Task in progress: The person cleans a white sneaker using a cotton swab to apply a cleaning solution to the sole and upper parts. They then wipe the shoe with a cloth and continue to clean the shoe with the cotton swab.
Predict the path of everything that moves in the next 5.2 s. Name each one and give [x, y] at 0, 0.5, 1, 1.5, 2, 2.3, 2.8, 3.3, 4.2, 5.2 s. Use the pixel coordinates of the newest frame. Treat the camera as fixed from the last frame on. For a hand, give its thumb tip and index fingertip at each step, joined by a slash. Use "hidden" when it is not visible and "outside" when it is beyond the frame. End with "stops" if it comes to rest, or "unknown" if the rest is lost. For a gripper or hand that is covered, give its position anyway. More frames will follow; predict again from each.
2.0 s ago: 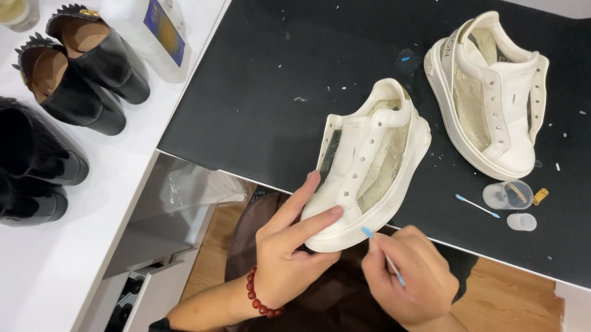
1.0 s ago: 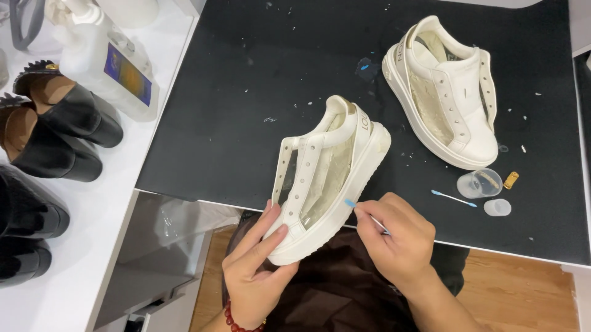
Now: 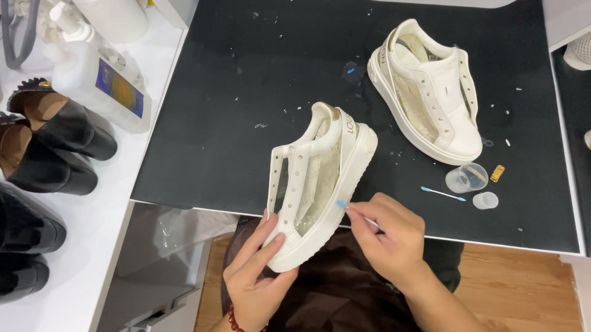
blue-tipped cotton swab: [362, 218] [438, 229] [529, 192] [522, 197] [532, 201] [540, 200] [495, 228] [370, 221] [359, 237] [364, 225]
left hand: [295, 259]/[283, 233] [299, 257]/[284, 232] [305, 255]/[287, 232] [300, 260]/[280, 232] [302, 260]/[281, 232] [307, 257]/[282, 231] [308, 244]/[274, 221] [318, 251]/[296, 225] stops
right hand: [347, 216]/[348, 212] [431, 226]/[434, 222] [538, 192]/[539, 190] [524, 194]/[530, 196] [532, 197]/[539, 201] [541, 197]/[546, 199] [499, 227]/[502, 228] [376, 223]/[368, 216] [355, 229]/[357, 224] [356, 221]/[355, 214]

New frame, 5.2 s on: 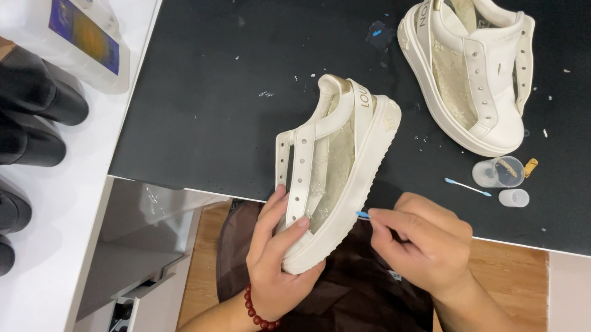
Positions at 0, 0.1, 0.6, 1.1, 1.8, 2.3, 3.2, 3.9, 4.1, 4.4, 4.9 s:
blue-tipped cotton swab: [384, 224] [381, 233] [377, 235] [381, 230] [389, 205] [395, 194] [375, 213] [373, 224] [377, 223] [382, 212] [382, 214]
right hand: [373, 217]/[375, 211] [372, 218]/[375, 213] [368, 219]/[372, 215] [368, 217]/[373, 214] [378, 200]/[381, 194] [380, 196]/[382, 192] [369, 209]/[364, 196] [369, 214]/[364, 202] [370, 212]/[368, 201] [374, 208]/[375, 201] [374, 207]/[375, 199]

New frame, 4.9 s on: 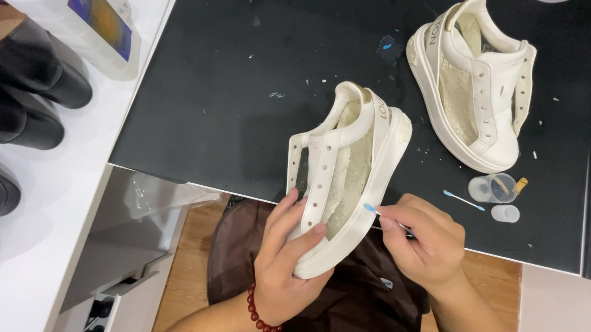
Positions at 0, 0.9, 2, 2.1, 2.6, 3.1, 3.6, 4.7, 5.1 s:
blue-tipped cotton swab: [390, 219] [380, 237] [409, 216] [408, 216] [396, 218] [387, 228] [389, 226] [382, 238] [396, 236]
right hand: [381, 212]/[384, 204] [378, 219]/[377, 213] [405, 213]/[400, 212] [404, 212]/[399, 213] [388, 212]/[387, 201] [382, 215]/[380, 207] [384, 216]/[382, 206] [373, 235]/[372, 223] [389, 227]/[391, 220]

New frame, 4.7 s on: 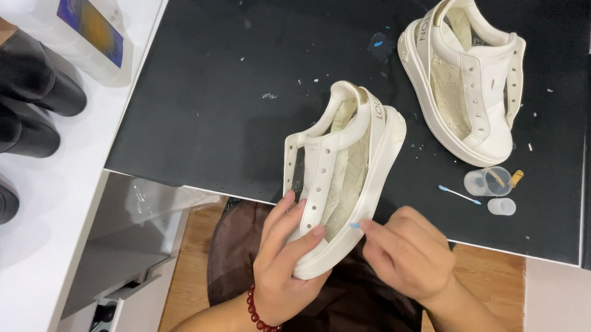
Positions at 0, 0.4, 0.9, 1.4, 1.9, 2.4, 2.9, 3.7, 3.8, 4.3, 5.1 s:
white sneaker with clear side panels: [340, 178] [341, 180] [351, 178] [356, 178] [356, 178] [362, 183] [383, 187] [388, 189] [388, 190] [392, 193] [386, 189]
blue-tipped cotton swab: [375, 236] [389, 234] [403, 243] [408, 248] [405, 250] [395, 265] [413, 278] [419, 284] [406, 291] [418, 295] [403, 300]
left hand: [334, 249]/[323, 229] [336, 250]/[325, 229] [350, 252]/[352, 228] [356, 252]/[363, 231] [359, 253]/[362, 230] [355, 250]/[359, 228] [373, 253]/[364, 247] [378, 260]/[383, 250] [380, 262]/[385, 251] [382, 263]/[393, 252] [375, 264]/[388, 251]
right hand: [367, 233]/[365, 221] [383, 225]/[383, 218] [390, 231]/[397, 223] [394, 233]/[401, 227] [391, 236]/[398, 231] [385, 248]/[391, 244] [397, 260]/[405, 256] [402, 272]/[407, 265] [395, 277]/[401, 270] [399, 288]/[406, 279] [391, 297]/[399, 283]

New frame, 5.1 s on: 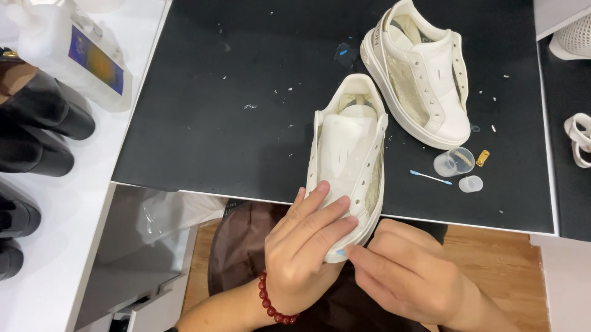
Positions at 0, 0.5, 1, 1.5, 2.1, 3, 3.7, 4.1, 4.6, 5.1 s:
white sneaker with clear side panels: [347, 168] [355, 169] [369, 171] [328, 139] [375, 240] [367, 209] stops
blue-tipped cotton swab: [366, 259] [403, 242] [390, 256] [482, 275] [429, 196] [407, 173] stops
left hand: [346, 236]/[351, 219] [368, 229]/[327, 210] [380, 250]/[319, 206] [257, 154]/[242, 43] [358, 183]/[387, 165] [352, 180]/[384, 170] stops
right hand: [359, 261]/[358, 242] [383, 231]/[389, 223] [374, 253]/[375, 241] [454, 248]/[469, 248] [412, 194]/[417, 190] [393, 183]/[396, 169] [394, 179]/[396, 165] stops

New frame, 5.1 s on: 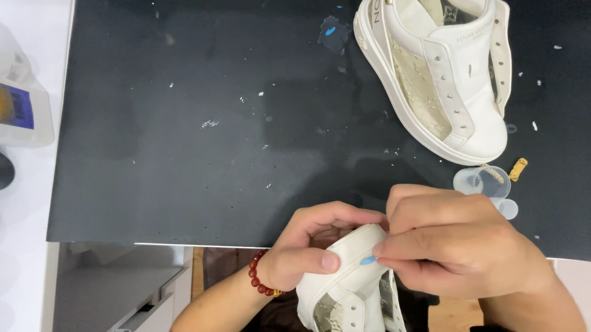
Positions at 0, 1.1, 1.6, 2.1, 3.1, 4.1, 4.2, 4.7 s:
white sneaker with clear side panels: [350, 298] [340, 298] [336, 299] [334, 299] [337, 305] stops
blue-tipped cotton swab: [399, 256] [392, 251] [386, 256] [380, 260] [413, 235] [372, 248] [377, 247] [370, 251]
left hand: [334, 261]/[378, 219] [332, 258]/[372, 219] [328, 253]/[368, 218] [330, 240]/[364, 220] [320, 246]/[365, 221] [320, 227]/[356, 228] [321, 227]/[357, 228] [321, 223]/[355, 226]
right hand: [382, 264]/[382, 251] [375, 262]/[371, 251] [372, 269]/[367, 256] [369, 276]/[362, 263] [392, 239]/[395, 231] [359, 252]/[358, 240] [362, 252]/[361, 239] [354, 258]/[354, 245]

